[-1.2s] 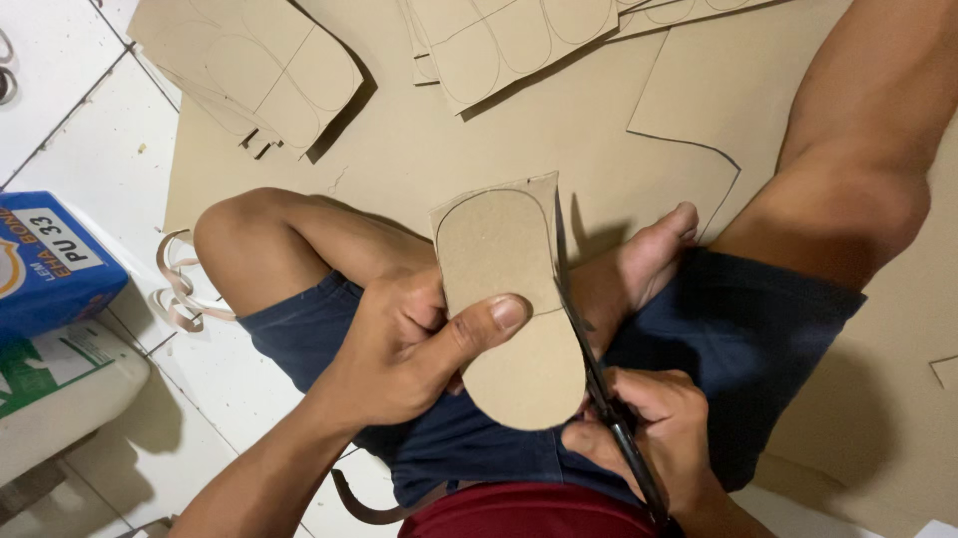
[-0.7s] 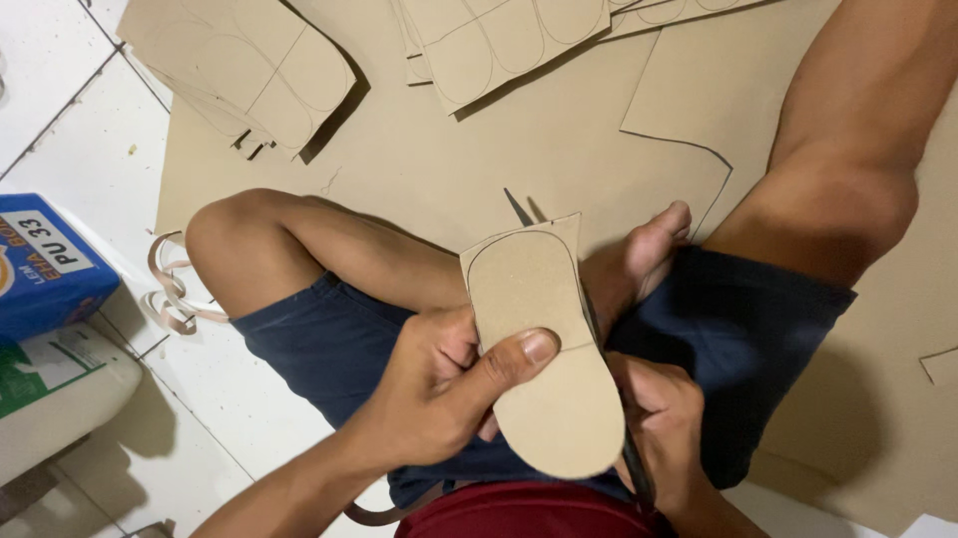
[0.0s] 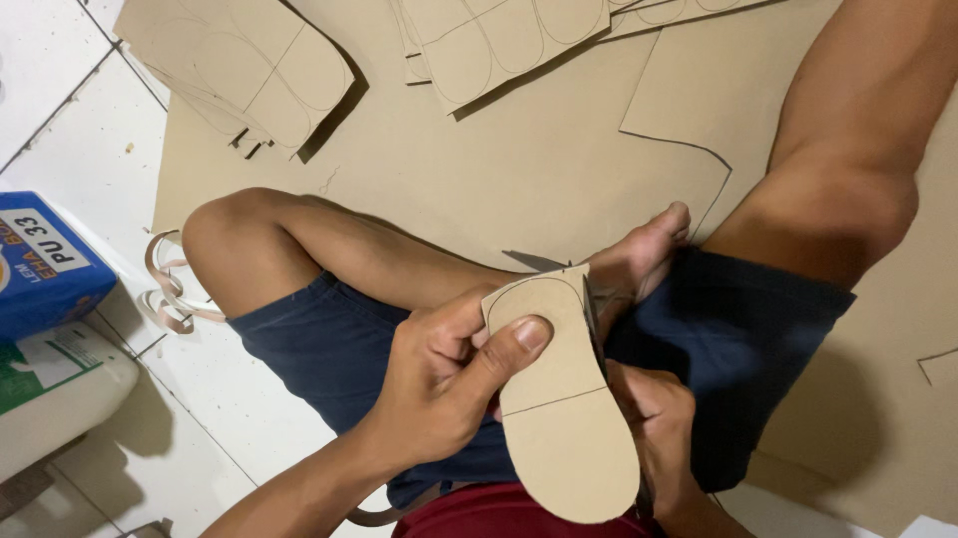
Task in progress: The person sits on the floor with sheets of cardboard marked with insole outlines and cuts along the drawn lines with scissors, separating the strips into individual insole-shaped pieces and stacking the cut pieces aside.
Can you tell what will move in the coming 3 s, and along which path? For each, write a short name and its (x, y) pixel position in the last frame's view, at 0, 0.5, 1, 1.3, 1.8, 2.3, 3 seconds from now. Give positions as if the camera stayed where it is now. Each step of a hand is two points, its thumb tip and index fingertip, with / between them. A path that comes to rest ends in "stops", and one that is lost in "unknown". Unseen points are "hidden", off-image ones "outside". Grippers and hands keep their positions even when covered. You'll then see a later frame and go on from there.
insole-shaped cardboard piece: (557, 395) (555, 391) (546, 398) (547, 416) (512, 425) (461, 413) (460, 362)
black-handled scissors: (602, 359) (597, 349) (592, 360) (598, 375) (590, 372) (579, 376) (591, 361)
left hand: (533, 332)/(557, 318) (528, 328)/(550, 312) (526, 334)/(550, 324) (532, 344)/(556, 338) (529, 349)/(554, 351) (519, 323)/(541, 321) (523, 328)/(564, 341)
right hand: (573, 397)/(572, 385) (575, 392)/(567, 372) (565, 405)/(565, 393) (568, 402)/(560, 375) (567, 418)/(554, 381) (561, 433)/(558, 401) (590, 431)/(553, 350)

